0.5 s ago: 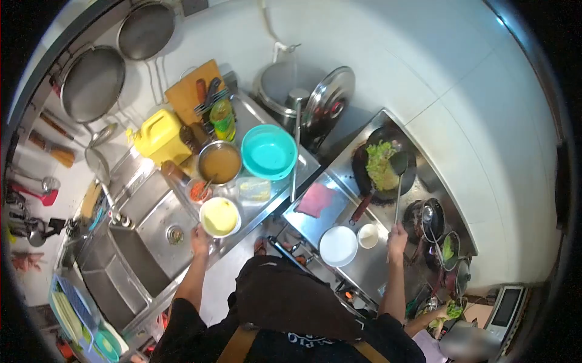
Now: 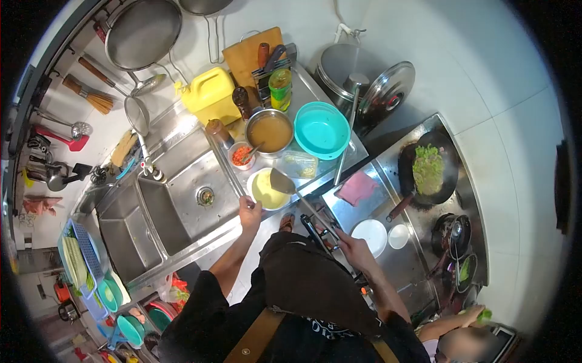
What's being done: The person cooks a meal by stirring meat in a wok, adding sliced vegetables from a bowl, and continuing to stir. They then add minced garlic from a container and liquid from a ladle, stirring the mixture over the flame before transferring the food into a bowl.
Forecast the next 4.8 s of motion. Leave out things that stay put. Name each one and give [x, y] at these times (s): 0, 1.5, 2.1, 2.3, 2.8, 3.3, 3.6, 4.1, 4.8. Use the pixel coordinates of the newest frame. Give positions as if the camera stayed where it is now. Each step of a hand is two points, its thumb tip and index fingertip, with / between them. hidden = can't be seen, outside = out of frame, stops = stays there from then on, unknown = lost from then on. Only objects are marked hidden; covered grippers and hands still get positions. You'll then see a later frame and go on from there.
long metal spatula: [307, 207] [465, 196] [461, 193] [463, 182] [460, 224] [452, 224] [451, 216] [443, 195] [449, 204]
black wok with wooden handle: [428, 170] [428, 170] [428, 170] [428, 170] [436, 177] [440, 181] [441, 179] stops
left hand: [259, 202]/[252, 200] [269, 181]/[259, 172] [353, 219]/[351, 213] [381, 219]/[377, 215] [422, 217]/[418, 218] [418, 224]/[415, 224] [408, 225]/[404, 226] [411, 214]/[406, 210] [338, 161]/[341, 172]
right hand: [342, 244]/[339, 230] [450, 235]/[458, 227] [470, 209]/[469, 208] [463, 195]/[463, 193] [465, 244]/[465, 239] [456, 248]/[454, 245] [452, 245]/[452, 240] [441, 222]/[440, 221] [445, 230]/[443, 228]

